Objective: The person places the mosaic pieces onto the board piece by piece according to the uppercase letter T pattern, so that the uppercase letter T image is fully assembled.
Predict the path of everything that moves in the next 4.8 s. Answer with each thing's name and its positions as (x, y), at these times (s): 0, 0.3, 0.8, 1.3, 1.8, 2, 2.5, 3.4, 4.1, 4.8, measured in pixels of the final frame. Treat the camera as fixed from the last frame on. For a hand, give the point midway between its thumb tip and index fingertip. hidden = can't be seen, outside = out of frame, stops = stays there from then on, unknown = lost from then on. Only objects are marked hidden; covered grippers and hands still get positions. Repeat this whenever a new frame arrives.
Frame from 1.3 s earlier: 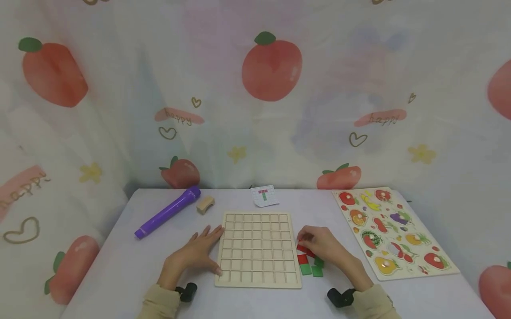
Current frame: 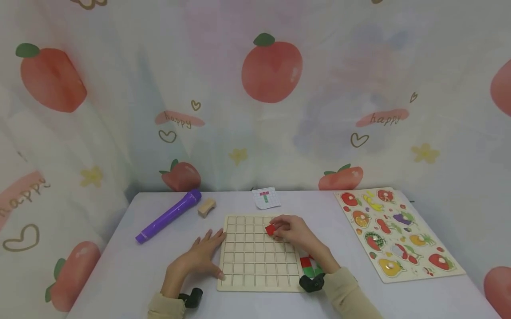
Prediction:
red square mosaic tile: (271, 229) (266, 228) (257, 228) (250, 227) stops
right hand: (282, 228) (277, 227) (268, 226) (261, 226) (260, 227) (259, 228) (263, 226) (288, 241) (311, 254) (312, 260)

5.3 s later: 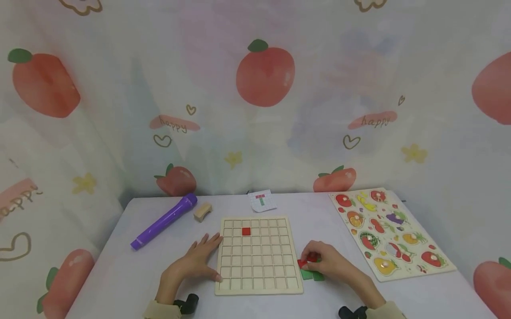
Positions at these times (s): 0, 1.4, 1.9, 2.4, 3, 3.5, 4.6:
red square mosaic tile: (303, 263) (298, 252) (281, 243) (264, 231) (255, 219) (255, 216) (256, 229)
right hand: (310, 263) (304, 248) (288, 238) (274, 228) (267, 217) (266, 214) (266, 226)

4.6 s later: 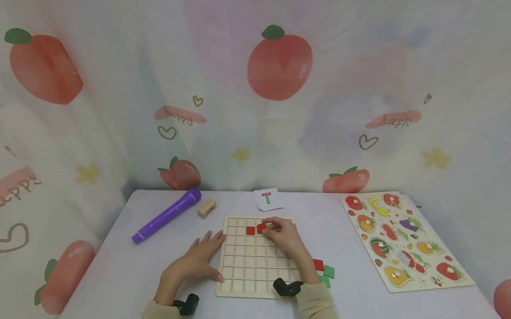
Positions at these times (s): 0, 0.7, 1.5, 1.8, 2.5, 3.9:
right hand: (272, 226) (270, 228) (271, 229) (272, 228) (292, 220) (317, 244)

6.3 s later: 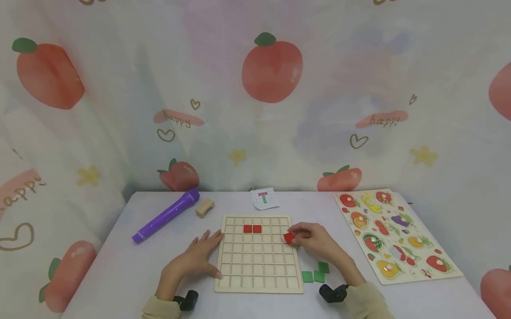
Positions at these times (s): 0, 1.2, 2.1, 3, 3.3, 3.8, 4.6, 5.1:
red square mosaic tile: (289, 237) (267, 228) (266, 229) (271, 227) stops
right hand: (298, 235) (278, 226) (279, 228) (307, 247) (315, 253) (330, 260) (331, 267) (335, 267)

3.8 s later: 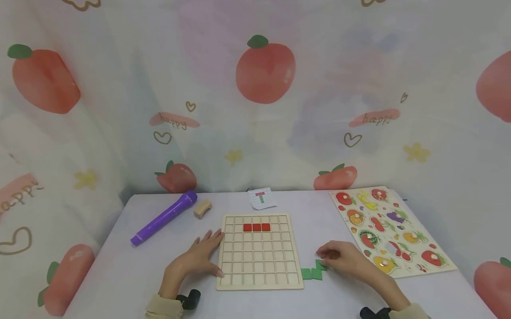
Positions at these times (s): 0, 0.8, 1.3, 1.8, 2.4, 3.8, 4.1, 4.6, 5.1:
green square mosaic tile: (321, 265) (321, 265) (323, 265) (316, 253) (293, 242) (262, 233) stops
right hand: (327, 258) (328, 264) (332, 264) (323, 251) (302, 239) (273, 230) stops

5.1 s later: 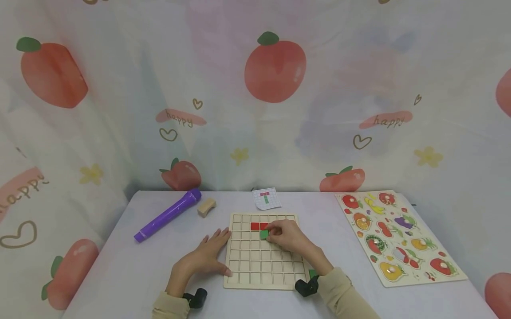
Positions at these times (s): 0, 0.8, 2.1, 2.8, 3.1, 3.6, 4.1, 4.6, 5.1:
green square mosaic tile: (312, 273) (312, 273) (312, 273) (314, 273) (314, 274) (314, 274) (311, 266) (293, 256) (278, 247)
right hand: (275, 234) (285, 235) (310, 259) (319, 270) (319, 272) (320, 272) (315, 259) (300, 250) (286, 244)

